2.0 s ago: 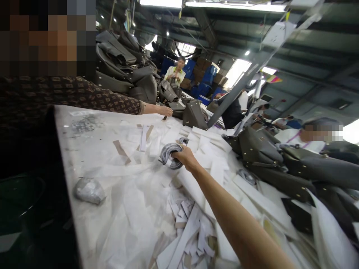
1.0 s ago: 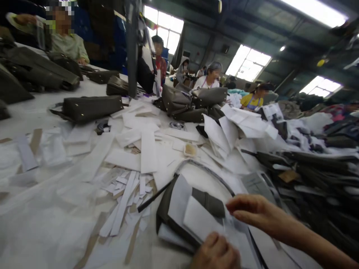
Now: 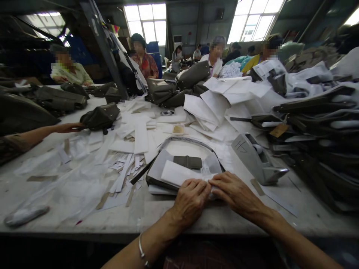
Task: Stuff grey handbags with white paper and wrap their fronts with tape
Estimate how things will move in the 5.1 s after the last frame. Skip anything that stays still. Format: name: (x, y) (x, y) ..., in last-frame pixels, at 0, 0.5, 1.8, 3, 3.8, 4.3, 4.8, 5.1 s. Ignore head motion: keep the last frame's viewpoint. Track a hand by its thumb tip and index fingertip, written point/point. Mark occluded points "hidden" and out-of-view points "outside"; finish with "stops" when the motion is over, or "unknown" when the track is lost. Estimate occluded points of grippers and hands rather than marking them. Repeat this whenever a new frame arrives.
grey handbag with white padding: (184, 172) (185, 174) (187, 177) (192, 177) (193, 170) (199, 170) stops
left hand: (209, 195)/(211, 188) (210, 195)/(212, 187) (208, 200)/(213, 192) (207, 201)/(210, 193) (176, 184)/(175, 173) (179, 195)/(180, 186) (172, 197)/(179, 190) (176, 200)/(179, 188)
right hand: (214, 190)/(208, 184) (243, 161)/(238, 159) (282, 184)/(284, 189) (205, 167)/(198, 152) (202, 193)/(198, 177) (188, 191)/(181, 179) (190, 192)/(179, 182) (188, 193)/(178, 182)

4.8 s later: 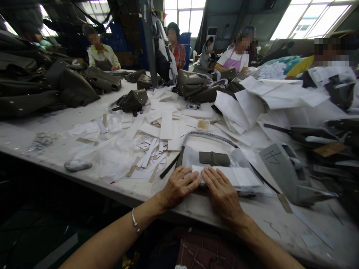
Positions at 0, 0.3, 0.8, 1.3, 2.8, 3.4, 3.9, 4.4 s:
grey handbag with white padding: (216, 169) (214, 170) (218, 166) (213, 166) (214, 168) (213, 168) (213, 170) (207, 172)
clear plastic wrapping strip: hidden hidden hidden hidden hidden hidden (172, 250) (185, 184)
left hand: (195, 184)/(201, 180) (198, 188)/(201, 178) (199, 177)/(204, 169) (192, 177)/(197, 173) (187, 178)/(194, 174) (189, 179)/(196, 174) stops
right hand: (212, 185)/(202, 173) (210, 185)/(201, 173) (207, 176)/(203, 165) (201, 178)/(198, 172) (257, 165)/(255, 168) (276, 177)/(278, 179) outside/(172, 252) (192, 147)/(198, 147)

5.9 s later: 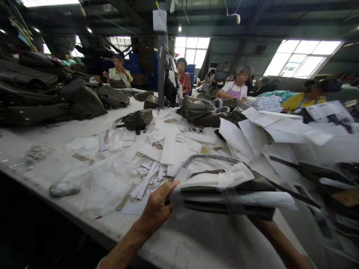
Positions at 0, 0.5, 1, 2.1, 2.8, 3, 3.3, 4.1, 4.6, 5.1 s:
grey handbag with white padding: (224, 194) (222, 184) (232, 198) (216, 205) (213, 207) (215, 206) stops
clear plastic wrapping strip: (177, 199) (173, 197) (192, 203) (200, 202) (194, 196) (194, 196) (196, 204) (197, 199) (195, 208) (196, 202)
left hand: (178, 198)/(179, 183) (175, 195)/(176, 179) (184, 200)/(192, 186) (191, 216)/(200, 208) (193, 215)/(198, 209) (191, 214)/(196, 209) (188, 216)/(196, 208) (189, 214)/(198, 209) (193, 216)/(195, 220) (191, 215)/(196, 217)

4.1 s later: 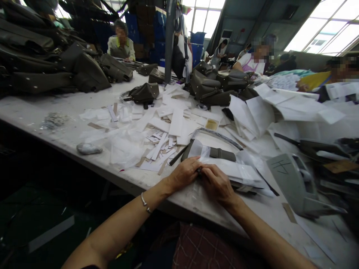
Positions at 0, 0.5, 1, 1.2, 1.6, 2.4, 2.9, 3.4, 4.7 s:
left hand: (197, 171)/(204, 167) (200, 172)/(201, 175) (198, 171)/(202, 173) (198, 172)/(202, 172) (197, 172)/(203, 171) (202, 171)/(205, 172) (200, 174)/(203, 176) (200, 168)/(201, 173) (205, 175)/(212, 169)
right hand: (203, 174)/(197, 172) (207, 203)/(199, 199) (200, 192)/(198, 194) (207, 198)/(201, 195) (202, 198)/(194, 195) (206, 202)/(194, 202) (210, 176)/(204, 176) (204, 163)/(205, 167) (332, 193)/(333, 200)

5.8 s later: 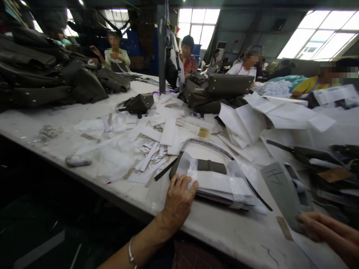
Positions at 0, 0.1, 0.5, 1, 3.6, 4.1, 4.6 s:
grey handbag with white padding: (210, 178) (211, 180) (212, 188) (211, 187) hidden hidden hidden
clear plastic wrapping strip: (192, 172) (192, 173) (190, 184) (190, 182) hidden hidden hidden
long white foam sheet: (168, 131) (168, 131) (168, 131) (168, 131) (155, 114) (148, 115) (148, 115)
left hand: (192, 190)/(198, 183) (192, 191)/(197, 183) (191, 191)/(197, 183) (190, 190)/(197, 182) (156, 127)/(155, 115) (165, 131)/(162, 131) (171, 128)/(167, 130)

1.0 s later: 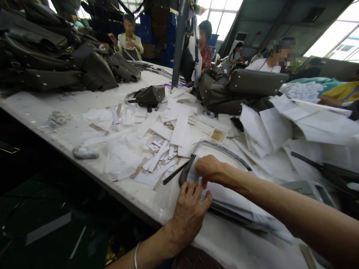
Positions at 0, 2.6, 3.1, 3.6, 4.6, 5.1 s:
grey handbag with white padding: (227, 200) hidden hidden hidden (226, 212) (226, 212)
clear plastic wrapping strip: (203, 190) hidden hidden hidden (202, 207) (202, 207)
long white foam sheet: (180, 130) (167, 109) (159, 109) stops
brown hang tag with string: hidden (173, 137) (174, 138) (177, 133) (198, 178) (207, 186)
left hand: (203, 200)/(211, 192) (167, 124)/(167, 109) (176, 129)/(173, 128) (185, 127)/(181, 129) (209, 159)/(206, 154) (211, 175)/(207, 178)

